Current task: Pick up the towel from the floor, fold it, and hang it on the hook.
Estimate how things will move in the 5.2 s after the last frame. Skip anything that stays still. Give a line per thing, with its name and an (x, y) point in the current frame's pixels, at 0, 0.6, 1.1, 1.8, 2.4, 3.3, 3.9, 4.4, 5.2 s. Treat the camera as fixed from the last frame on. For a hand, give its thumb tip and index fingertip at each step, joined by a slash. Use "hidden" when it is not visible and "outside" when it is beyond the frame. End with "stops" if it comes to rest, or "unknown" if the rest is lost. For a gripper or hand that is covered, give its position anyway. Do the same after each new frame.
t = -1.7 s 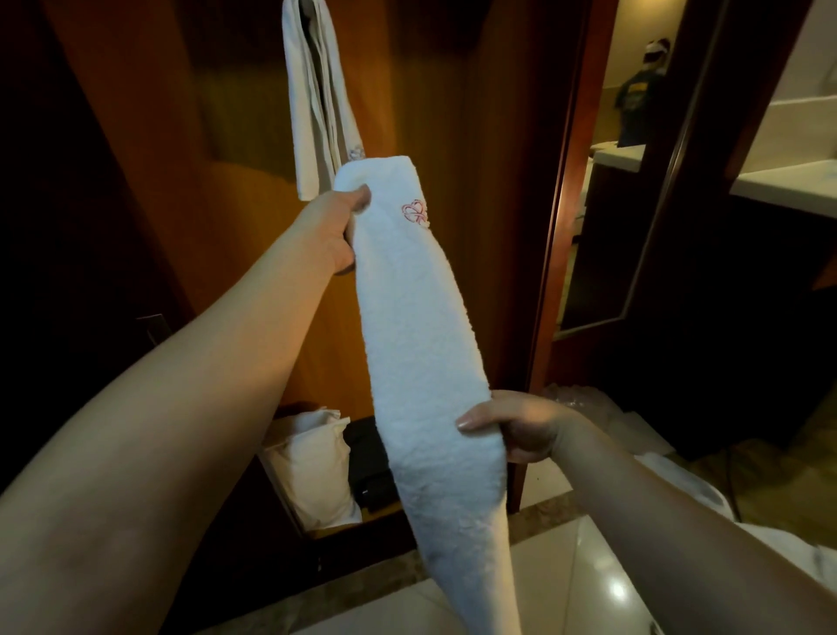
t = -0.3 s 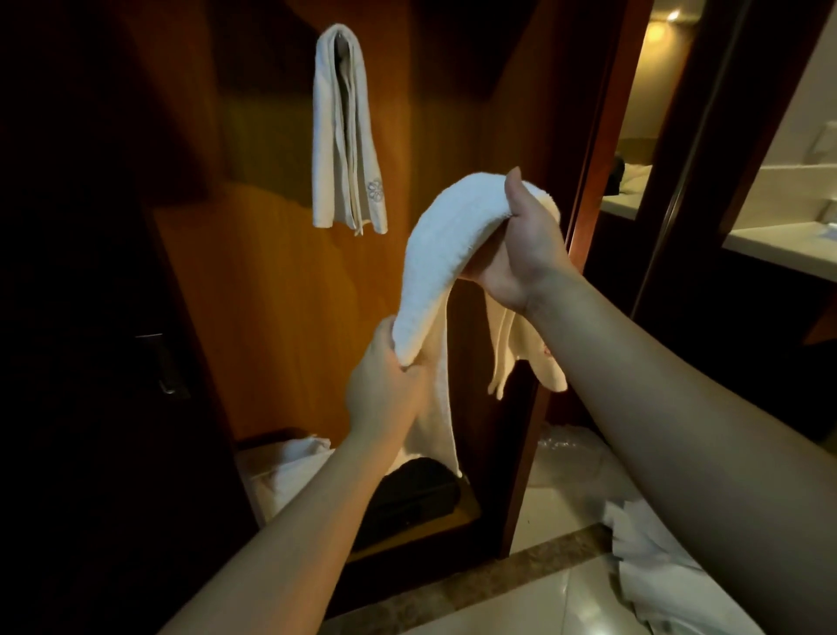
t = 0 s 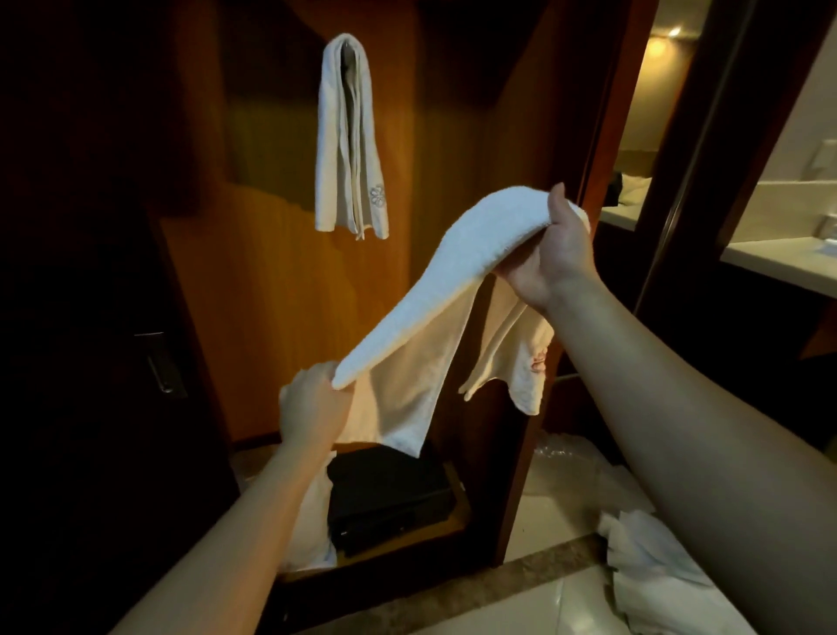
white towel with red flower emblem: (490, 229) (441, 293) (442, 312) (437, 330) (435, 237) (384, 121) (363, 33) (345, 6) (332, 47)
left hand: (345, 379)/(349, 376) (290, 381)/(293, 365) (260, 393)/(268, 370) (239, 418)/(239, 426) (361, 467)/(352, 456) (296, 150)/(356, 145) outside/(332, 30) outside/(325, 8) (288, 21)/(320, 47)
right hand: (543, 190)/(516, 209) (541, 239)/(512, 248) (538, 263)/(509, 267) (525, 292)/(502, 290) (490, 209)/(462, 224) (427, 64)/(424, 103) (426, 15)/(439, 48) outside/(400, 19) (372, 33)/(367, 64)

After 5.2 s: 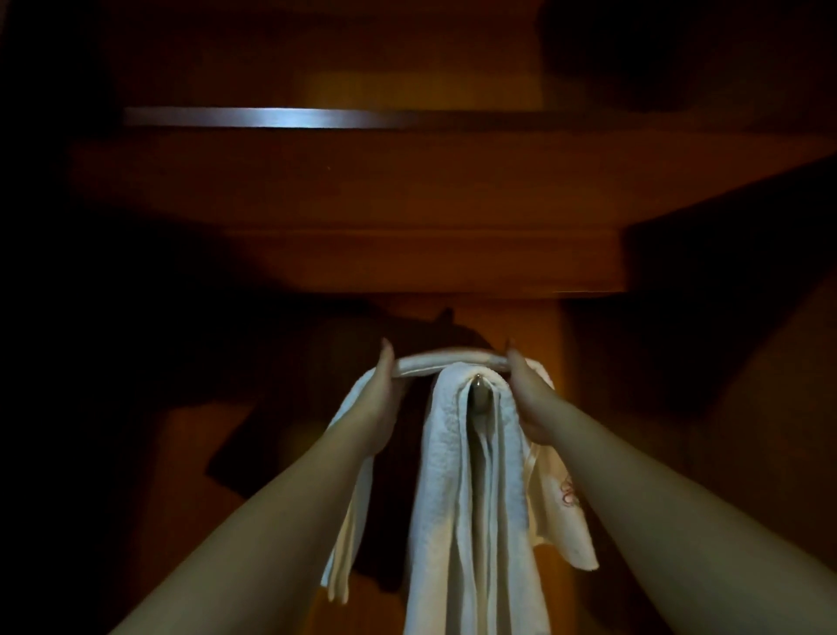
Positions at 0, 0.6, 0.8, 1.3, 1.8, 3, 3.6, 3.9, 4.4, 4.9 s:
white towel with red flower emblem: (447, 357) (444, 363) (421, 389) (521, 497) stops
left hand: (391, 341)/(431, 362) (393, 389)/(450, 409) (393, 426)/(455, 452) (370, 590)/(394, 605) unknown
right hand: (504, 340)/(493, 369) (513, 382)/(475, 409) (520, 422)/(493, 442) (570, 545)/(550, 566) unknown

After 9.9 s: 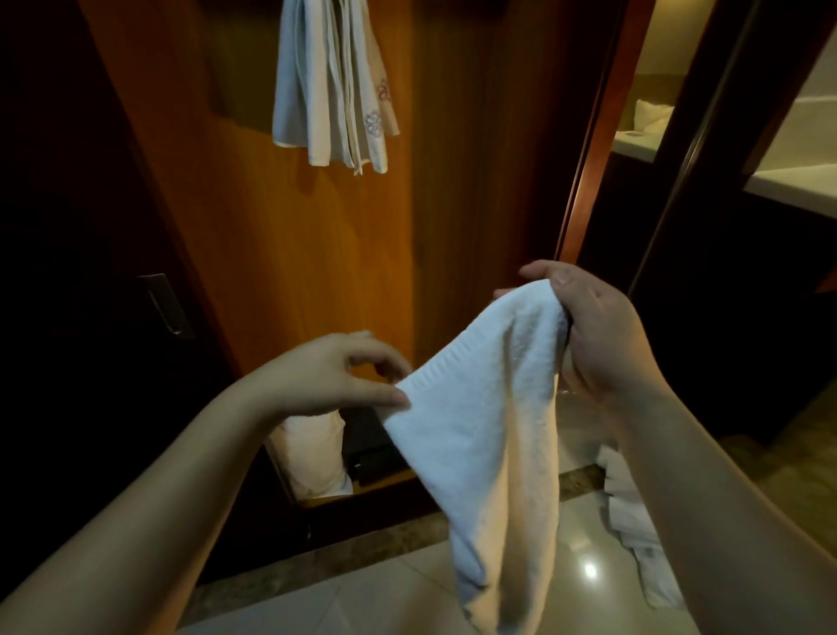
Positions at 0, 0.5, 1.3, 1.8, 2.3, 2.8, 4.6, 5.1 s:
white towel with dark blue flower emblem: (497, 439) (492, 421) (402, 430) (414, 421) (421, 428) (431, 442) hidden hidden
left hand: (412, 398)/(428, 369) (407, 356)/(395, 349) (369, 261)/(362, 269) (342, 269)/(363, 274) (360, 267)/(381, 272) (362, 280)/(379, 285) unknown
right hand: (555, 267)/(515, 266) (598, 276)/(573, 268) (522, 335)/(507, 308) (529, 277)/(517, 262) (527, 301)/(505, 281) (543, 287)/(504, 294) unknown

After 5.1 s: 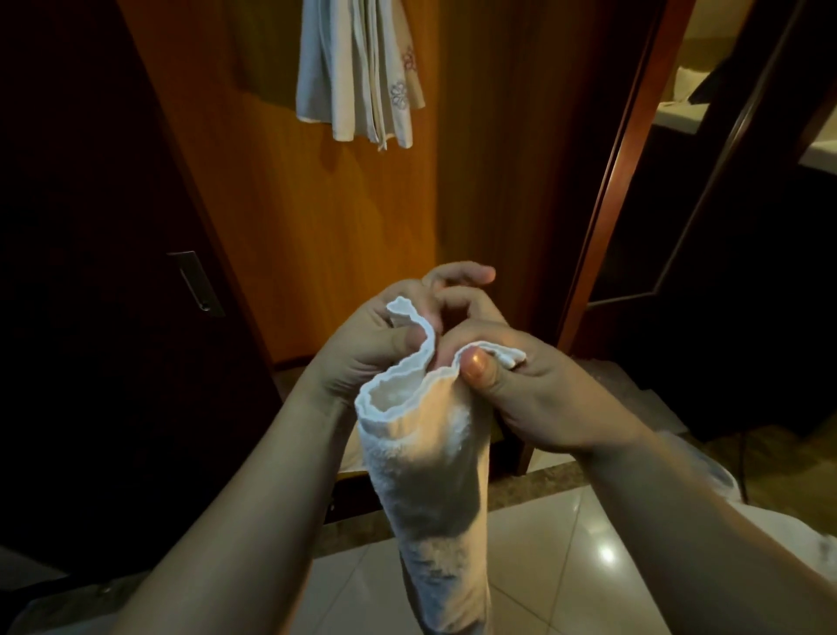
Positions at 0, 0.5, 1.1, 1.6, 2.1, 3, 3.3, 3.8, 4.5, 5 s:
white towel with dark blue flower emblem: hidden (457, 447) (458, 403) (440, 401) (471, 335) (453, 313) (450, 329) (476, 345) (459, 168) (391, 46)

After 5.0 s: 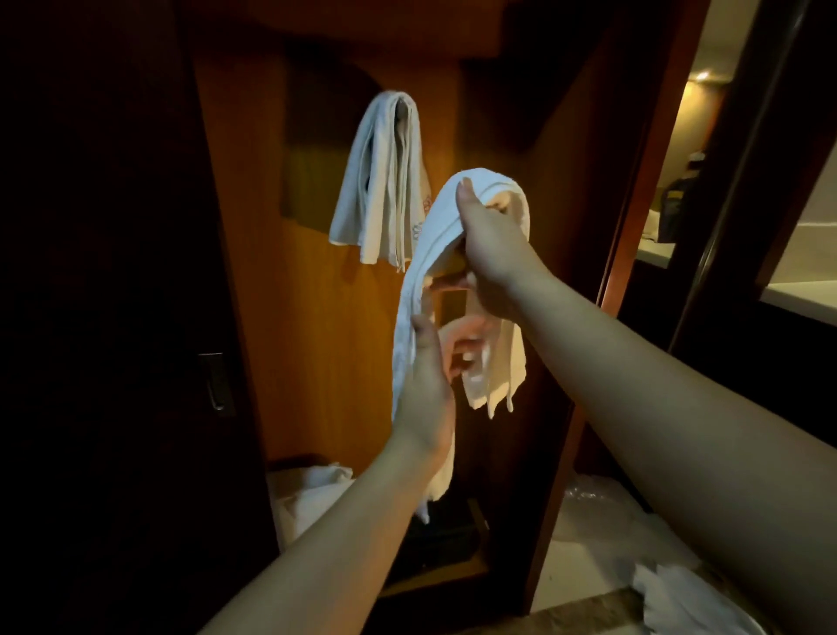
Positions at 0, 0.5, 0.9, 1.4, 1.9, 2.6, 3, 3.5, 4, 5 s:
white towel with dark blue flower emblem: (438, 229) (428, 209) (423, 209) (410, 144) (404, 79) (384, 77) (379, 83) (391, 91) (357, 121) (347, 160)
left hand: (420, 313)/(489, 314) (402, 257)/(419, 275) (358, 231)/(379, 232) (335, 139)/(343, 149) (351, 46)/(359, 71) (331, 38)/(354, 72) (326, 47)/(354, 79) (341, 79)/(370, 101) (343, 159)/(364, 185) (401, 332)/(389, 310)
right hand: (460, 180)/(439, 214) (488, 142)/(471, 175) (500, 188)/(496, 222) (491, 144)/(486, 164) (464, 71)/(461, 92) (434, 65)/(420, 83) (427, 64)/(422, 84) (439, 86)/(428, 103) (416, 144)/(403, 163) (464, 353)/(477, 334)

